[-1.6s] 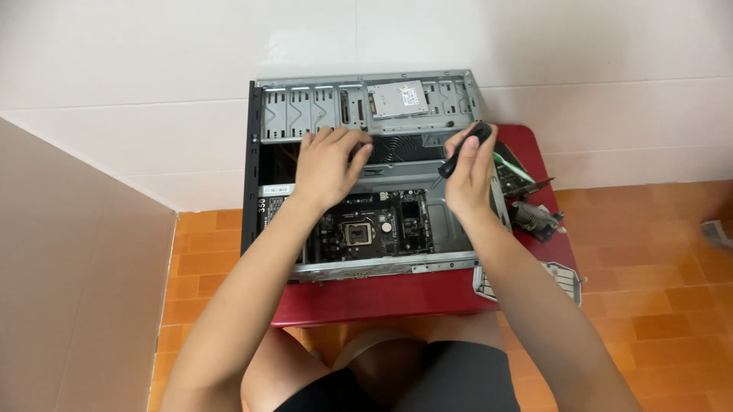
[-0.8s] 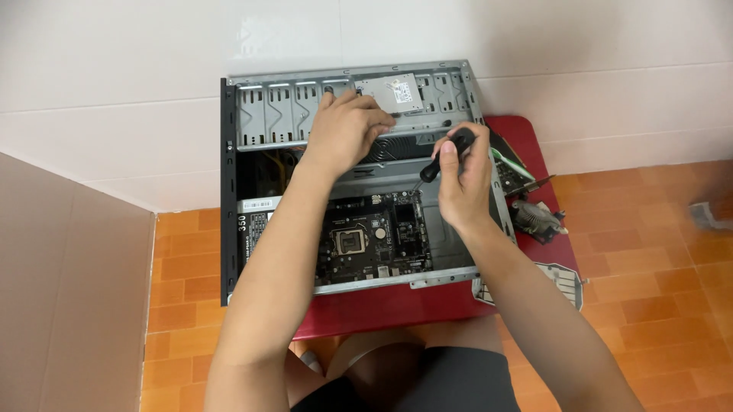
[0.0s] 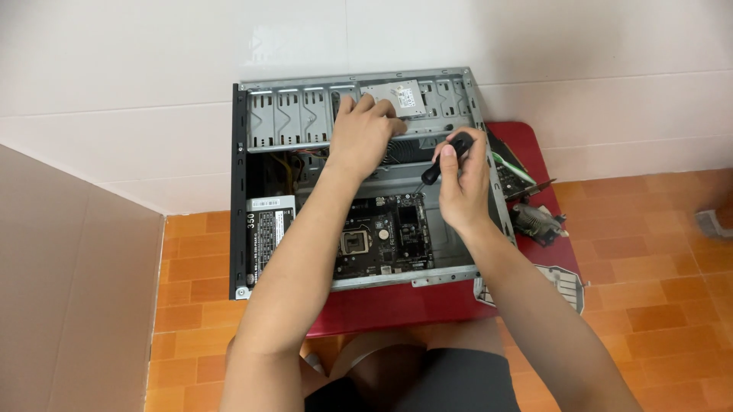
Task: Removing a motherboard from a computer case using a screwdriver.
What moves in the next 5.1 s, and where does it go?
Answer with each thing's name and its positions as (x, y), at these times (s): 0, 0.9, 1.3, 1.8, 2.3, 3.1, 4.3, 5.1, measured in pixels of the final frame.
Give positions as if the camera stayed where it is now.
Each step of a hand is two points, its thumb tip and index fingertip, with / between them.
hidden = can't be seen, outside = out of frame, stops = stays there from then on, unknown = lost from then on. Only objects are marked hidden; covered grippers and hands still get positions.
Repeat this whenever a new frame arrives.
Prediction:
black-handled screwdriver: (439, 167) (459, 131) (457, 134) (466, 131) (468, 131) (470, 132) (498, 187) (502, 238)
small silver screw: hidden (395, 112) (406, 116) (418, 115) (421, 115) (424, 117) hidden hidden
left hand: (390, 127)/(399, 131) (389, 103)/(396, 121) (401, 109)/(408, 119) (416, 116)/(422, 110) (418, 117)/(425, 108) (420, 120)/(425, 112) (400, 256)/(408, 258) (402, 273)/(403, 278)
right hand: (451, 144)/(448, 139) (483, 135)/(495, 133) (482, 137)/(494, 134) (496, 135)/(504, 133) (500, 135)/(505, 130) (504, 135)/(508, 132) (534, 182)/(537, 161) (507, 216)/(505, 227)

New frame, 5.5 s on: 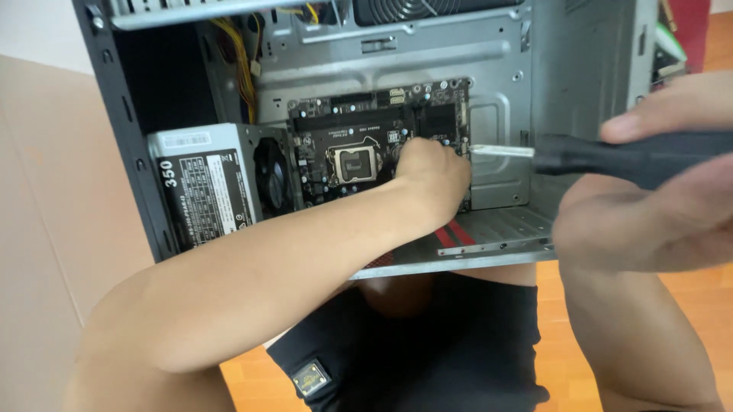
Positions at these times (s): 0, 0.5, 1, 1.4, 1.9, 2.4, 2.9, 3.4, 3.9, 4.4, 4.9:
black-handled screwdriver: (619, 158) (650, 158) (664, 158) (637, 144) (642, 139) (645, 137) (647, 138) (648, 142) (646, 140) (643, 142) (639, 141)
left hand: (445, 180)/(437, 186) (444, 180)/(438, 182) (432, 190)/(430, 183) (438, 175)/(431, 176) (433, 183)/(432, 180) (446, 180)/(437, 179) (447, 173)/(439, 176) (449, 176)/(441, 178) (447, 177)/(441, 178) (443, 181)/(438, 180) (450, 175)/(443, 177)
right hand: outside/(652, 137) outside outside (720, 113)/outside (727, 110)/outside (729, 108)/outside (727, 107)/outside (728, 108)/outside (727, 109)/outside (724, 110)/outside (720, 104)/outside

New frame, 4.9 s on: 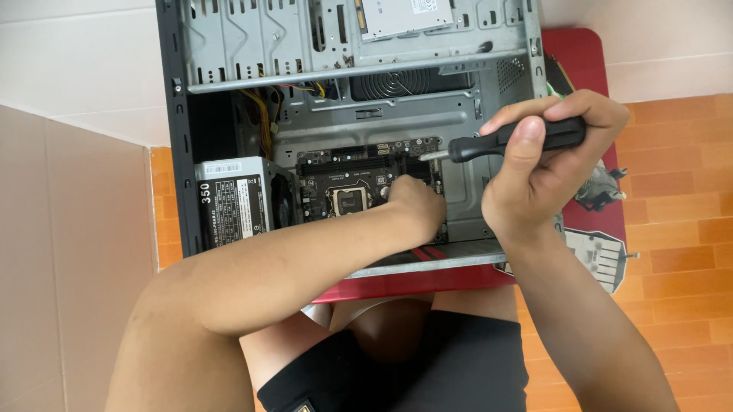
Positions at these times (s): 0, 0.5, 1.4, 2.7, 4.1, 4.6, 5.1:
black-handled screwdriver: (499, 143) (500, 142) (497, 138) (507, 140) (460, 152) (446, 163) (422, 135)
small silver screw: hidden hidden hidden hidden (411, 133) (392, 155) (377, 153)
left hand: (421, 218)/(416, 221) (415, 217)/(412, 219) (427, 212)/(422, 215) (411, 206)/(414, 208) (402, 127)/(404, 116) (391, 158)/(388, 121) (371, 168)/(358, 130)
right hand: (531, 118)/(554, 112) (534, 120)/(556, 110) (530, 114)/(550, 107) (542, 118)/(560, 106) (415, 135)/(407, 126) (397, 158)/(389, 151) (389, 155)/(384, 148)

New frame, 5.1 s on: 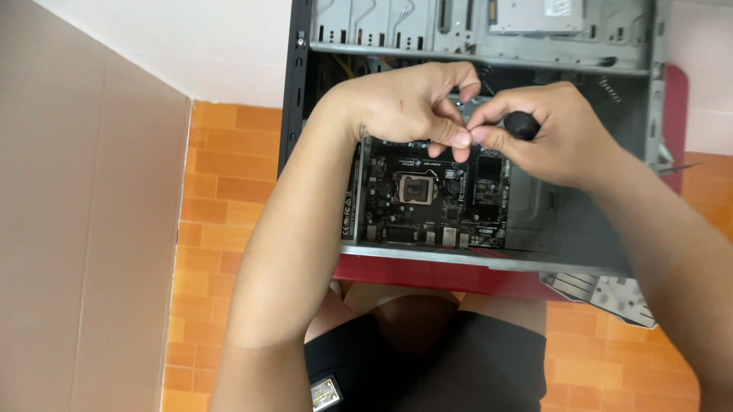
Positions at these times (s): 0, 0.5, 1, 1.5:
black-handled screwdriver: (519, 124) (505, 125) (379, 202) hidden
left hand: (464, 146)/(459, 109) (451, 143)/(442, 108) unknown
right hand: (480, 138)/(477, 130) (464, 152)/(462, 137) (379, 216)/(392, 204) (392, 209)/(393, 197)

